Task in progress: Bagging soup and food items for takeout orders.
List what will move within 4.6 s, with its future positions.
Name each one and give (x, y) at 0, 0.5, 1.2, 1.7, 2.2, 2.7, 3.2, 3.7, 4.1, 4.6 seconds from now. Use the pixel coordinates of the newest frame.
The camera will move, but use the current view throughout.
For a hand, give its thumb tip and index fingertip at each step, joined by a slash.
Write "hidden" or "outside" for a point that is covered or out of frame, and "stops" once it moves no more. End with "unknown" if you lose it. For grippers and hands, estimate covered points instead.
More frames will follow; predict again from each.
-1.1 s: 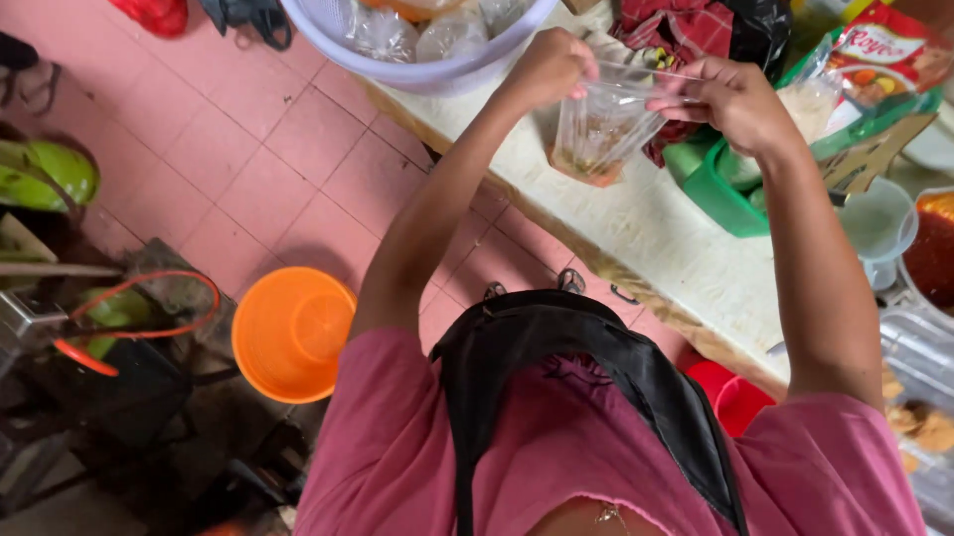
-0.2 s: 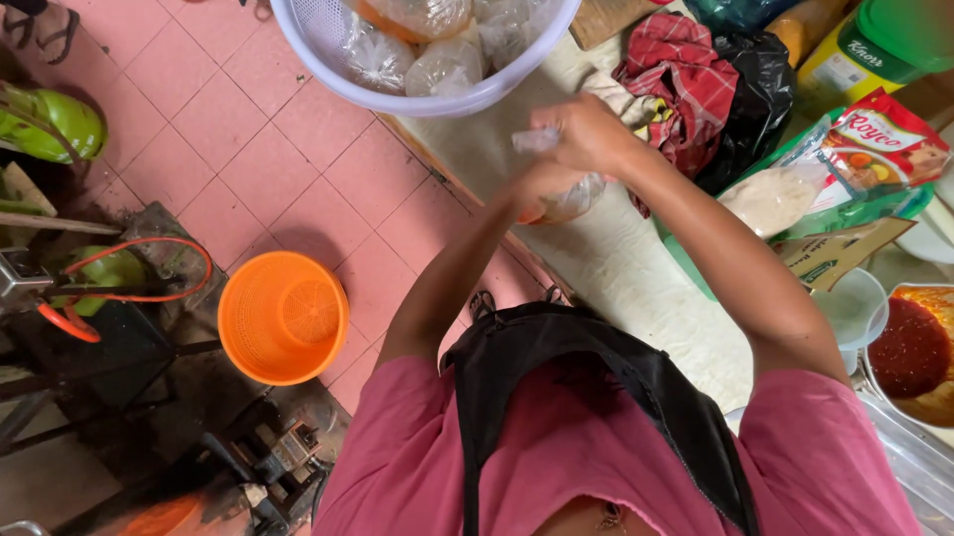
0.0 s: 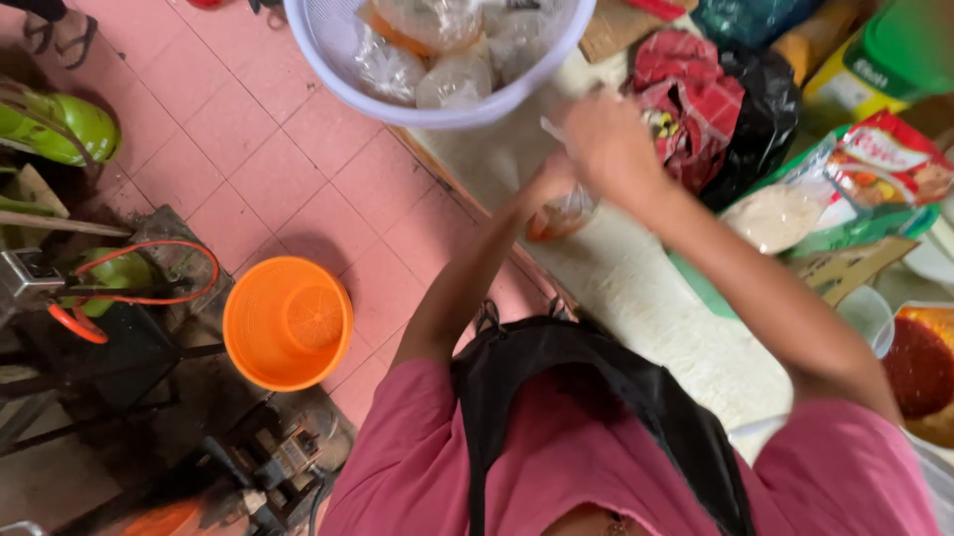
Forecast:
clear plastic bag of orange vegetable soup: (562, 211) (565, 219) (602, 228) (587, 190) (860, 272) (593, 160) (564, 191) (579, 191) (580, 190) (586, 198)
left hand: (593, 164)/(587, 182) (608, 201)/(609, 196) (632, 192)/(629, 196) (634, 168)/(626, 160) (890, 208)/(897, 231) (599, 116)/(612, 106) (563, 150)/(572, 140) (593, 147)/(599, 135) (595, 154)/(591, 144) (609, 152)/(604, 148)
right hand: (557, 158)/(556, 142) (634, 202)/(632, 203) (643, 170)/(642, 186) (677, 187)/(660, 192) (744, 153)/(753, 164) (608, 134)/(616, 123) (565, 160)/(571, 135) (604, 153)/(629, 126) (603, 146)/(622, 122) (609, 168)/(620, 169)

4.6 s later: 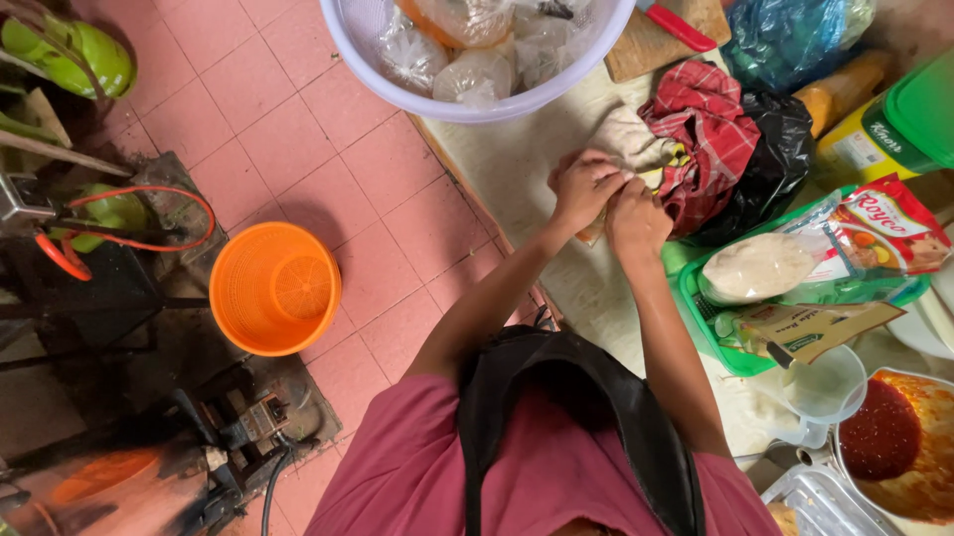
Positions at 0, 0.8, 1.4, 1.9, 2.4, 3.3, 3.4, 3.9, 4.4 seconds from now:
clear plastic bag of orange vegetable soup: (595, 220) (622, 28) outside (529, 77) outside outside outside outside outside
lavender plastic colander with bagged food: (477, 36) (477, 36) outside (444, 48) (523, 454) outside outside outside outside
left hand: (625, 179)/(621, 174) outside outside unknown
right hand: (622, 195)/(633, 198) outside outside/(619, 24) (561, 106)/(563, 113) outside outside outside outside outside

